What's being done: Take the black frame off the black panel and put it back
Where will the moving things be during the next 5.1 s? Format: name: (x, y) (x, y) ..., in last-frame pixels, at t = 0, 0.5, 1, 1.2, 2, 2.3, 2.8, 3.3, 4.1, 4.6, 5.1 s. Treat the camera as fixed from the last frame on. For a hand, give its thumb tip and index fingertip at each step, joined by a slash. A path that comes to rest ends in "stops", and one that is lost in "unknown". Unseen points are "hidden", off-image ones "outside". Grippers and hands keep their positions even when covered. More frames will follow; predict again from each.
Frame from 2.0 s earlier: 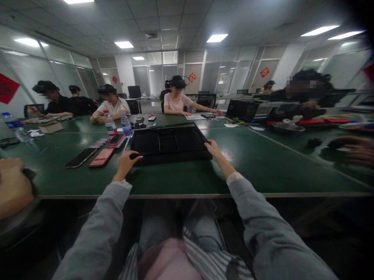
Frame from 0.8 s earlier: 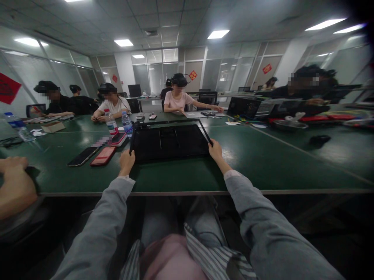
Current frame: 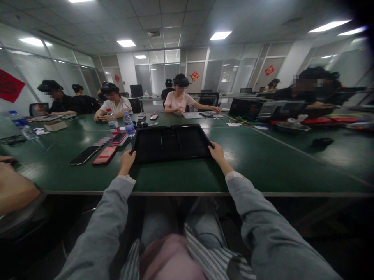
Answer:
left hand: (135, 152)/(133, 151) (135, 152)/(132, 150) (133, 151)/(131, 150) (132, 150)/(130, 151) (132, 150)/(130, 151) (132, 150)/(130, 152) (135, 148)/(132, 143) (156, 149)/(150, 144) (157, 152)/(151, 146) (155, 149)/(152, 146) (151, 149)/(153, 149)
right hand: (210, 147)/(209, 142) (209, 147)/(209, 142) (210, 145)/(209, 143) (212, 143)/(210, 145) (210, 145)/(210, 144) (211, 145)/(211, 145) (209, 140)/(211, 138) (183, 147)/(187, 141) (185, 148)/(186, 143) (186, 147)/(186, 143) (188, 147)/(186, 144)

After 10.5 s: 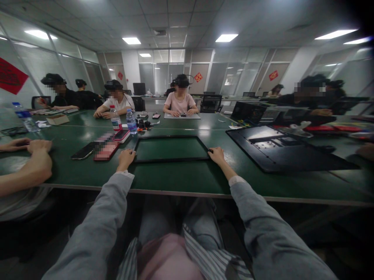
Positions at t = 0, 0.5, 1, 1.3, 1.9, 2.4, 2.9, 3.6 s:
black rectangular frame: (170, 149) (170, 149) (171, 137) (170, 137) (171, 145) stops
left hand: (135, 152)/(133, 152) (134, 153)/(134, 151) (133, 146)/(133, 140) (133, 145)/(131, 139) (134, 150)/(135, 148) (135, 152)/(135, 152) (141, 153)/(140, 149) (151, 162)/(148, 157)

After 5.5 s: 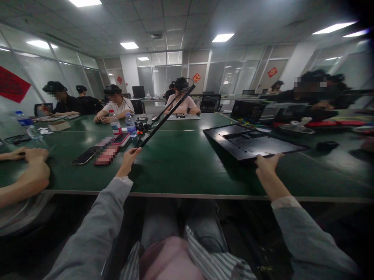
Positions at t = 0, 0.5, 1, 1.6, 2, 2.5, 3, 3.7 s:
black rectangular frame: (165, 118) (169, 118) (171, 132) (170, 143) stops
left hand: (142, 148)/(140, 151) (141, 148)/(138, 149) (145, 156)/(141, 153) (148, 162)/(143, 160) (144, 155)/(142, 154) (134, 153)/(131, 151) (133, 152)/(132, 151) (130, 152)/(130, 150)

